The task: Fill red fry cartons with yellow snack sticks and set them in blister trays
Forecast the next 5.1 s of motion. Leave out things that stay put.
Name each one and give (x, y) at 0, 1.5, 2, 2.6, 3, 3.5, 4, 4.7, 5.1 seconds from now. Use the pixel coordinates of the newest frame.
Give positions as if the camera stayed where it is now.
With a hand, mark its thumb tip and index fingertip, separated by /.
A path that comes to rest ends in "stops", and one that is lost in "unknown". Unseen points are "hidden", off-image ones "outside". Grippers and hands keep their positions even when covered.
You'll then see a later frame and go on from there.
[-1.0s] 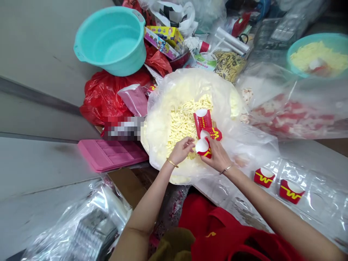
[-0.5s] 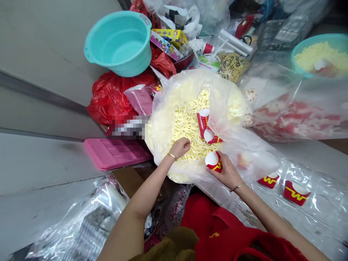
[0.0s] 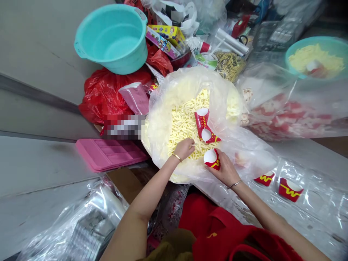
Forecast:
red fry carton: (212, 159) (209, 153) (202, 150) (206, 151) (209, 152) (202, 151) (210, 154) (214, 154) (209, 151)
left hand: (194, 147)/(194, 146) (194, 139)/(192, 141) (199, 149)/(193, 151) (199, 146)/(203, 145) (187, 133)/(186, 133) (200, 145)/(196, 147) (207, 151)/(208, 156) (191, 133)/(191, 134) (196, 138)/(193, 137)
right hand: (207, 166)/(215, 149) (206, 160)/(214, 144) (198, 157)/(204, 141) (204, 159)/(209, 144) (205, 159)/(212, 144) (198, 157)/(203, 141) (205, 160)/(209, 146) (210, 160)/(218, 145) (206, 158)/(213, 143)

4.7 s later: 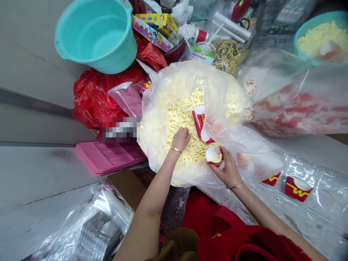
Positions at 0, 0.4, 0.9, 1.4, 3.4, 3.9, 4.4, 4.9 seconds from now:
red fry carton: (214, 156) (209, 153) (213, 161) (227, 172) (340, 203) (332, 203) stops
red fry carton: (208, 136) (208, 136) (208, 136) (208, 136) hidden hidden (209, 138) (199, 135)
left hand: (189, 134)/(189, 135) (193, 141)/(191, 140) (210, 161)/(212, 164) (230, 176)/(231, 172) outside/(347, 205) (243, 159)/(238, 155) (207, 135)/(205, 135) (193, 133)/(191, 135)
right hand: (210, 163)/(218, 147) (205, 161)/(213, 145) (207, 167)/(212, 152) (219, 179)/(232, 163) (346, 209)/(346, 203) (294, 210)/(285, 201) (215, 146)/(212, 135) unknown

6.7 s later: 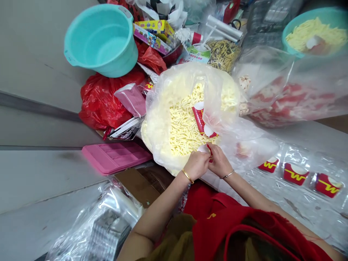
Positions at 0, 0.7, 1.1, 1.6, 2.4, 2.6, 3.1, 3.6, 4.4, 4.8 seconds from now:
red fry carton: (206, 152) (207, 149) (203, 149) (210, 153) (206, 149) (202, 148) (206, 152) (212, 156) outside outside
left hand: (208, 157)/(211, 160) (192, 142)/(190, 143) (201, 148)/(200, 147) (191, 145)/(194, 140) (190, 139)/(188, 138) (199, 145)/(196, 145) (205, 152)/(207, 152) (215, 160)/(216, 157) outside outside
right hand: (205, 159)/(206, 143) (203, 155)/(209, 138) (199, 156)/(202, 139) (207, 159)/(213, 143) (202, 155)/(208, 139) (198, 155)/(204, 139) (202, 157)/(205, 141) (209, 163)/(213, 147) outside outside

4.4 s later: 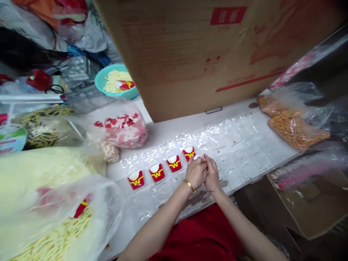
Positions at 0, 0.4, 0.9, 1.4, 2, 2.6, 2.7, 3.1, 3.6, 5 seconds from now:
red fry carton: (189, 153) (189, 153) (189, 153) (189, 153) (189, 153) (188, 157) (191, 157) (187, 161) stops
red fry carton: (201, 160) (207, 151) (208, 154) (204, 152) (207, 150) (212, 152) stops
red fry carton: hidden hidden hidden hidden hidden hidden hidden hidden (73, 225) (71, 257)
left hand: (205, 168)/(208, 170) (210, 151)/(211, 153) (208, 153)/(211, 150) (200, 167)/(193, 154) (188, 179)/(183, 168) (151, 222)/(152, 209) (136, 233)/(139, 217) (54, 237)/(54, 239) (51, 242)/(53, 243) outside
right hand: (203, 167)/(204, 155) (210, 155)/(215, 144) (209, 154)/(210, 148) (207, 154)/(208, 147) (196, 157)/(198, 149) (189, 158)/(189, 154) (189, 159)/(189, 152) outside (70, 240)/(52, 230) outside

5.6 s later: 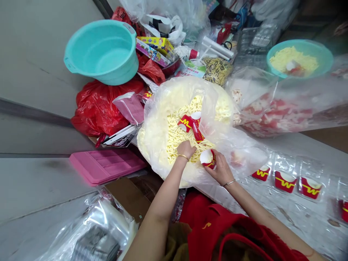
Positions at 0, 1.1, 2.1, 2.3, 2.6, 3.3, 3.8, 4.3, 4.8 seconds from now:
red fry carton: (208, 158) (204, 158) (208, 156) (206, 154) (200, 152) (203, 153) (206, 155) (208, 156) (225, 173)
left hand: (193, 147)/(190, 147) (198, 154)/(198, 157) (191, 147)/(192, 145) (192, 145)/(188, 143) (198, 149)/(195, 148) (198, 151)/(197, 150) (202, 155)/(204, 158) (206, 157)/(209, 155) (223, 175)/(222, 163)
right hand: (205, 165)/(212, 150) (199, 163)/(204, 148) (205, 163)/(212, 148) (203, 162)/(209, 147) (197, 160)/(202, 144) (198, 160)/(203, 145) (202, 161)/(204, 147) (204, 163)/(207, 149) (215, 173)/(221, 160)

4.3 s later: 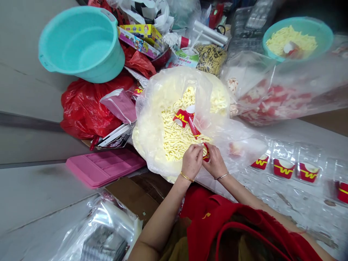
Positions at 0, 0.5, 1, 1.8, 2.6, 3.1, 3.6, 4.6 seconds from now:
red fry carton: (204, 152) (223, 168) outside outside outside hidden hidden hidden
red fry carton: (181, 118) (181, 118) hidden hidden hidden (181, 120) (201, 162) (207, 157)
left hand: (204, 152)/(206, 150) (221, 170)/(220, 158) outside outside (333, 191)/(328, 184) (187, 126)/(184, 125) (200, 170)/(196, 169) (197, 145)/(195, 145)
right hand: (202, 158)/(204, 144) (214, 168)/(219, 154) outside outside unknown

